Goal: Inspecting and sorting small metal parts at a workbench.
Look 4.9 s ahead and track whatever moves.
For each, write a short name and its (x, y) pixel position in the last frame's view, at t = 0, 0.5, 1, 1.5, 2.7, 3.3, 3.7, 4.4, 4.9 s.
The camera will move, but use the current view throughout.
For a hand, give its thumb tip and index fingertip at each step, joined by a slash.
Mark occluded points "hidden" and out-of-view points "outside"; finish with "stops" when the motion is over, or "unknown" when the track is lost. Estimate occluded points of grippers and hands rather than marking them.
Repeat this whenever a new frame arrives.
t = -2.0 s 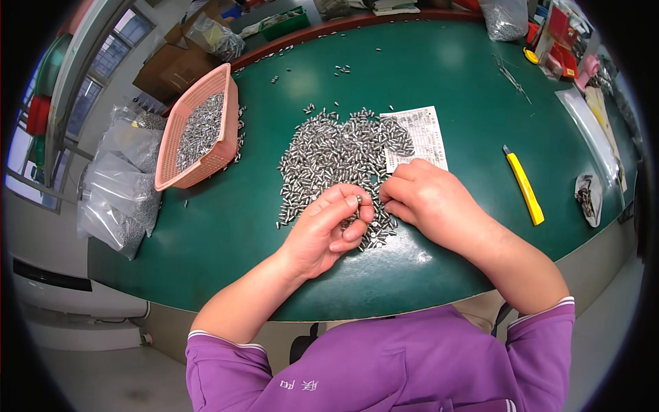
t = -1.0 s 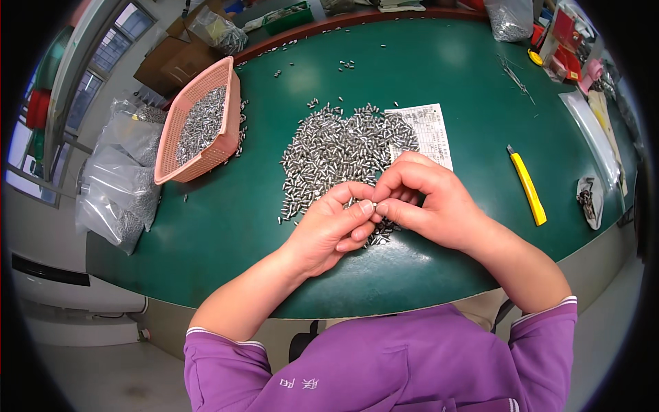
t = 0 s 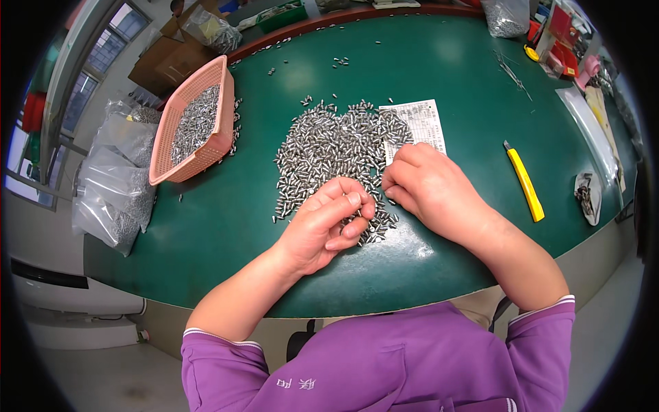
left hand: (355, 193)/(362, 194) (364, 199)/(371, 200) (357, 193)/(372, 198) (367, 205)/(372, 200) (356, 201)/(370, 193) (346, 186)/(366, 197) (345, 187)/(365, 199) (355, 192)/(367, 203) (350, 191)/(365, 197)
right hand: (395, 191)/(394, 183) (390, 193)/(386, 184) (392, 195)/(392, 188) (382, 204)/(378, 196) (395, 198)/(396, 191) (400, 205)/(397, 196) (392, 194)/(391, 185) (395, 190)/(391, 181) (410, 193)/(407, 184)

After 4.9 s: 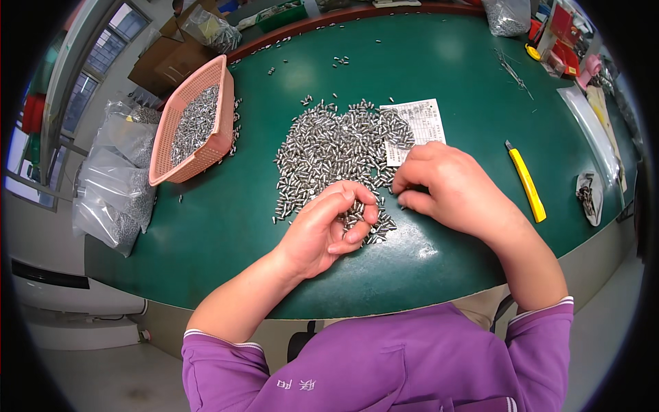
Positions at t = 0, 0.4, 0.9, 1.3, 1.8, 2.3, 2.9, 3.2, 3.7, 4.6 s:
left hand: (350, 192)/(366, 198) (364, 204)/(371, 196) (361, 197)/(372, 201) (356, 194)/(371, 200) (364, 203)/(372, 198) (352, 191)/(370, 202) (366, 204)/(375, 206) (356, 194)/(373, 205) (349, 189)/(369, 200) (361, 198)/(369, 197)
right hand: (411, 194)/(408, 185) (390, 202)/(387, 193) (391, 196)/(387, 187) (391, 198)/(389, 188) (384, 197)/(382, 189) (397, 197)/(398, 189) (384, 197)/(380, 187) (402, 191)/(397, 181) (402, 191)/(399, 182) (396, 173)/(391, 164)

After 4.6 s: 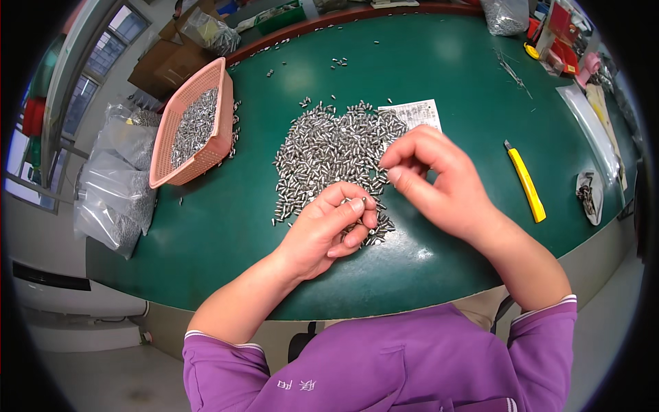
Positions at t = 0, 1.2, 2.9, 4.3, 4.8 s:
right hand: (394, 175)/(389, 166) (382, 203)/(379, 192) (395, 200)/(397, 192) (391, 202)/(389, 194) (393, 199)/(388, 191)

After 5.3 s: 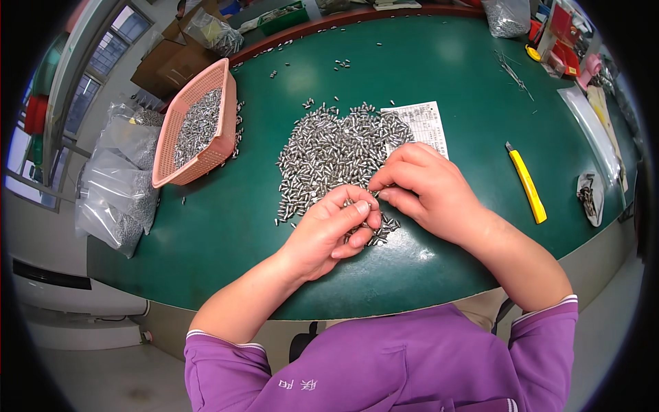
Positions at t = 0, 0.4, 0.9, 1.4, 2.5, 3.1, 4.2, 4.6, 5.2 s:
handful of small silver metal parts: (353, 225) (355, 220) (352, 221) (350, 210) (351, 214) (178, 102) hidden hidden hidden
left hand: (364, 203)/(371, 203) (358, 200)/(370, 200) (364, 203)/(369, 198) (360, 203)/(363, 192) (345, 189)/(362, 198) (163, 95)/(180, 87) (293, 144)/(320, 139) (376, 185)/(374, 179) (331, 167)/(347, 178)
right hand: (386, 196)/(380, 186) (391, 199)/(390, 190) (390, 187)/(383, 175) (393, 196)/(387, 186) (382, 199)/(384, 191) (372, 206)/(372, 199) (399, 215)/(397, 205) (382, 169)/(379, 163) (434, 158)/(430, 130)

